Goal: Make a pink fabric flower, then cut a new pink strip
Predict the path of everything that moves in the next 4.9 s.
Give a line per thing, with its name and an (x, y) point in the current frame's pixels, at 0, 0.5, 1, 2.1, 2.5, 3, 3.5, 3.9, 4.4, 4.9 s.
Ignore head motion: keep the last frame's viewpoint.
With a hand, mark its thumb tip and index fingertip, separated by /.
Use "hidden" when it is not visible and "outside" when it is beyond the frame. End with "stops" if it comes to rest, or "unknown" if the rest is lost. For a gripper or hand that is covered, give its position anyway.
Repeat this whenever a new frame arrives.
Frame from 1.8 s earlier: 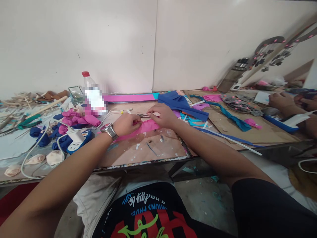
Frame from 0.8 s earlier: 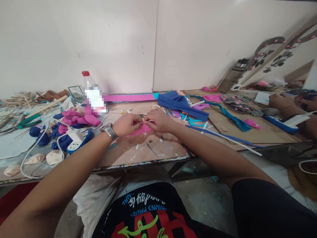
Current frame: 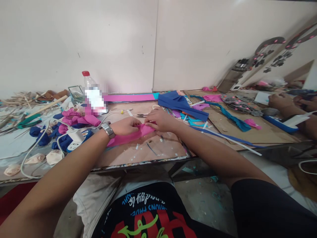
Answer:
pink fabric strip being folded into a flower: (139, 133) (133, 135) (133, 135) (132, 135) (142, 129) (142, 128) (142, 128) (142, 129) (140, 130) (139, 131)
left hand: (138, 129)/(138, 132) (140, 129)/(139, 132) (141, 128)/(140, 132) (143, 124)/(141, 129) (141, 123)/(141, 126) (142, 122)/(141, 126) (142, 125)/(137, 127) (143, 125)/(140, 128) (142, 124)/(140, 128) (140, 125)/(138, 129)

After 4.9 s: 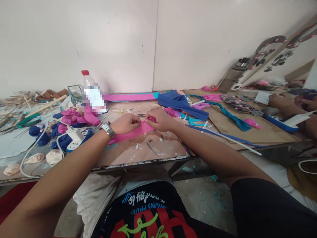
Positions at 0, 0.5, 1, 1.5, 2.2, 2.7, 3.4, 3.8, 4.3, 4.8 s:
pink fabric strip being folded into a flower: (139, 131) (138, 131) (135, 134) (134, 134) (142, 127) (144, 125) (142, 128) (139, 130) stops
left hand: (140, 125)/(138, 129) (142, 124)/(137, 129) (144, 124)/(141, 130) (142, 121)/(142, 127) (142, 121)/(139, 126) (143, 120)/(141, 122) (143, 122)/(137, 128) stops

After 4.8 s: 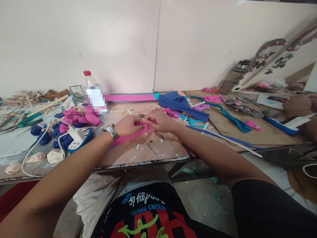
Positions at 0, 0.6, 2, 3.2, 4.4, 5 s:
pink fabric strip being folded into a flower: (139, 132) (138, 133) (144, 126) (144, 126) (139, 131) (139, 132)

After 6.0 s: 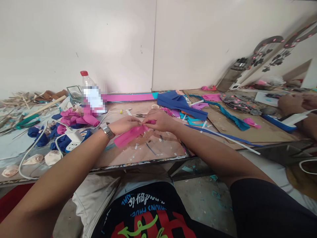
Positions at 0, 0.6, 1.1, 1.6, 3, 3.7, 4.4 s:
pink fabric strip being folded into a flower: (135, 133) (142, 127) (142, 124) (143, 125) (137, 129) stops

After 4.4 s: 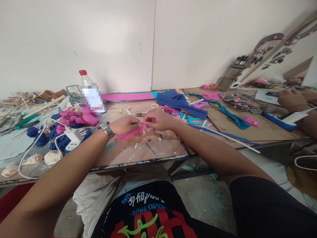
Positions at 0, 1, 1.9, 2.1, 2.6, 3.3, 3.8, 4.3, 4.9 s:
pink fabric strip being folded into a flower: (138, 129) (135, 129) (144, 123) (143, 123) (141, 122) (143, 123) (144, 123) (145, 122) (142, 124)
left hand: (144, 127)/(141, 133) (144, 123)/(143, 128) (142, 121)/(139, 125) (143, 121)/(140, 126) (140, 125)/(141, 126) (142, 121)/(141, 122) (141, 122)/(140, 126) (142, 125)/(141, 129) (143, 127)/(141, 129)

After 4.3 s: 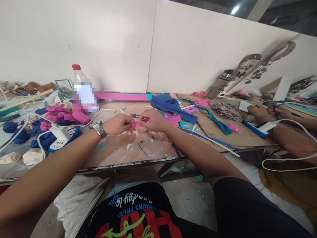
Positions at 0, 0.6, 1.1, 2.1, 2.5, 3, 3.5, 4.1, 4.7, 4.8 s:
pink fabric strip being folded into a flower: (138, 123) (135, 125) (135, 125) (132, 126) (129, 125) (139, 119) (140, 120) (138, 122) stops
left hand: (135, 126)/(134, 130) (137, 128)/(134, 130) (139, 129)/(135, 131) (138, 126)/(136, 129) (138, 121)/(136, 126) (135, 122)/(134, 125) (136, 122)/(135, 125) (136, 123)/(134, 127) (140, 125)/(135, 129) (140, 126)/(135, 129)

